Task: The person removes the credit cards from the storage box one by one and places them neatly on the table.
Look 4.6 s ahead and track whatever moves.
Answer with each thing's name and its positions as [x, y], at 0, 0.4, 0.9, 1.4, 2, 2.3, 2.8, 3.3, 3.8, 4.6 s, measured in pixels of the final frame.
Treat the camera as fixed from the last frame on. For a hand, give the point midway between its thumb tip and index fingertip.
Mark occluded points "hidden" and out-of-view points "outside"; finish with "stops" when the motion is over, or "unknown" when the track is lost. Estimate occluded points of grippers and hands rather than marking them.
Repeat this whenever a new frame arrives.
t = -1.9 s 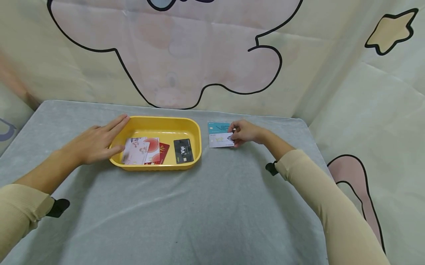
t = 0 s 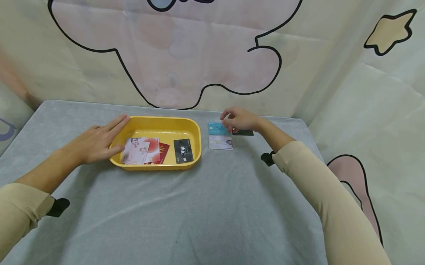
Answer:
right hand: [224, 122] [204, 117] [184, 125] [176, 131] [173, 135] [173, 138] [173, 144] [172, 150] stops

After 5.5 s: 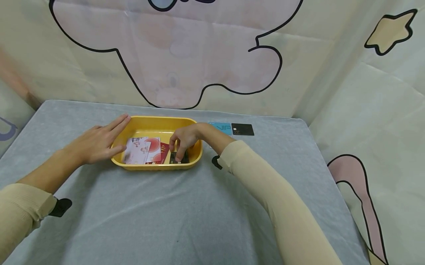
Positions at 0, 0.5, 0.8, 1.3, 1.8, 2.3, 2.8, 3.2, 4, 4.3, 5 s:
black VIP card: [179, 156] [180, 161] [179, 161] [180, 160] [185, 155] [195, 148] [208, 137] [221, 133] [244, 134] [247, 138] [247, 142]
right hand: [176, 157] [175, 162] [175, 163] [176, 161] [179, 149] [185, 139] [203, 125] [223, 120] [252, 126] [256, 131] [257, 136]

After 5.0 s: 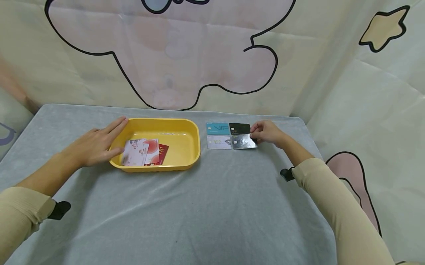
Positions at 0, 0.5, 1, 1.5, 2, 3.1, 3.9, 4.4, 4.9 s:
right hand: [254, 135] [254, 137] [254, 137] [253, 137] [253, 132] [201, 126] [177, 138] [169, 142] [160, 143]

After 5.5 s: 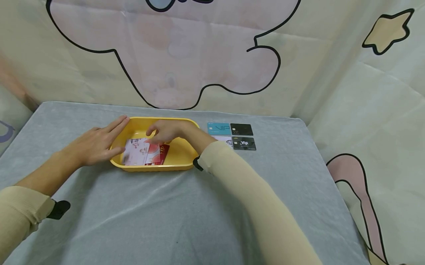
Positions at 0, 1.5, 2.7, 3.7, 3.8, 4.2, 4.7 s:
pale pink card: [137, 154] [138, 153] [144, 149] [185, 132] [189, 131] [205, 130] [220, 134]
right hand: [150, 141] [141, 143] [148, 138] [195, 124] [201, 124] [217, 125] [233, 129]

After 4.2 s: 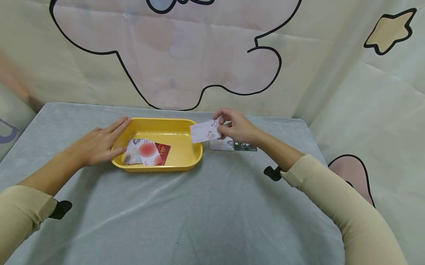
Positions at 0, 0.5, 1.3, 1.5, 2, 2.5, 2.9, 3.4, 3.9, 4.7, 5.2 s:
pale pink card: [205, 131] [221, 135] [223, 157] [224, 158] [224, 157] [219, 157] [219, 157] [219, 157] [219, 157] [219, 157] hidden
right hand: [218, 125] [233, 129] [235, 153] [235, 155] [235, 155] [234, 149] [221, 128] [194, 133] [181, 136] [163, 145] [153, 145]

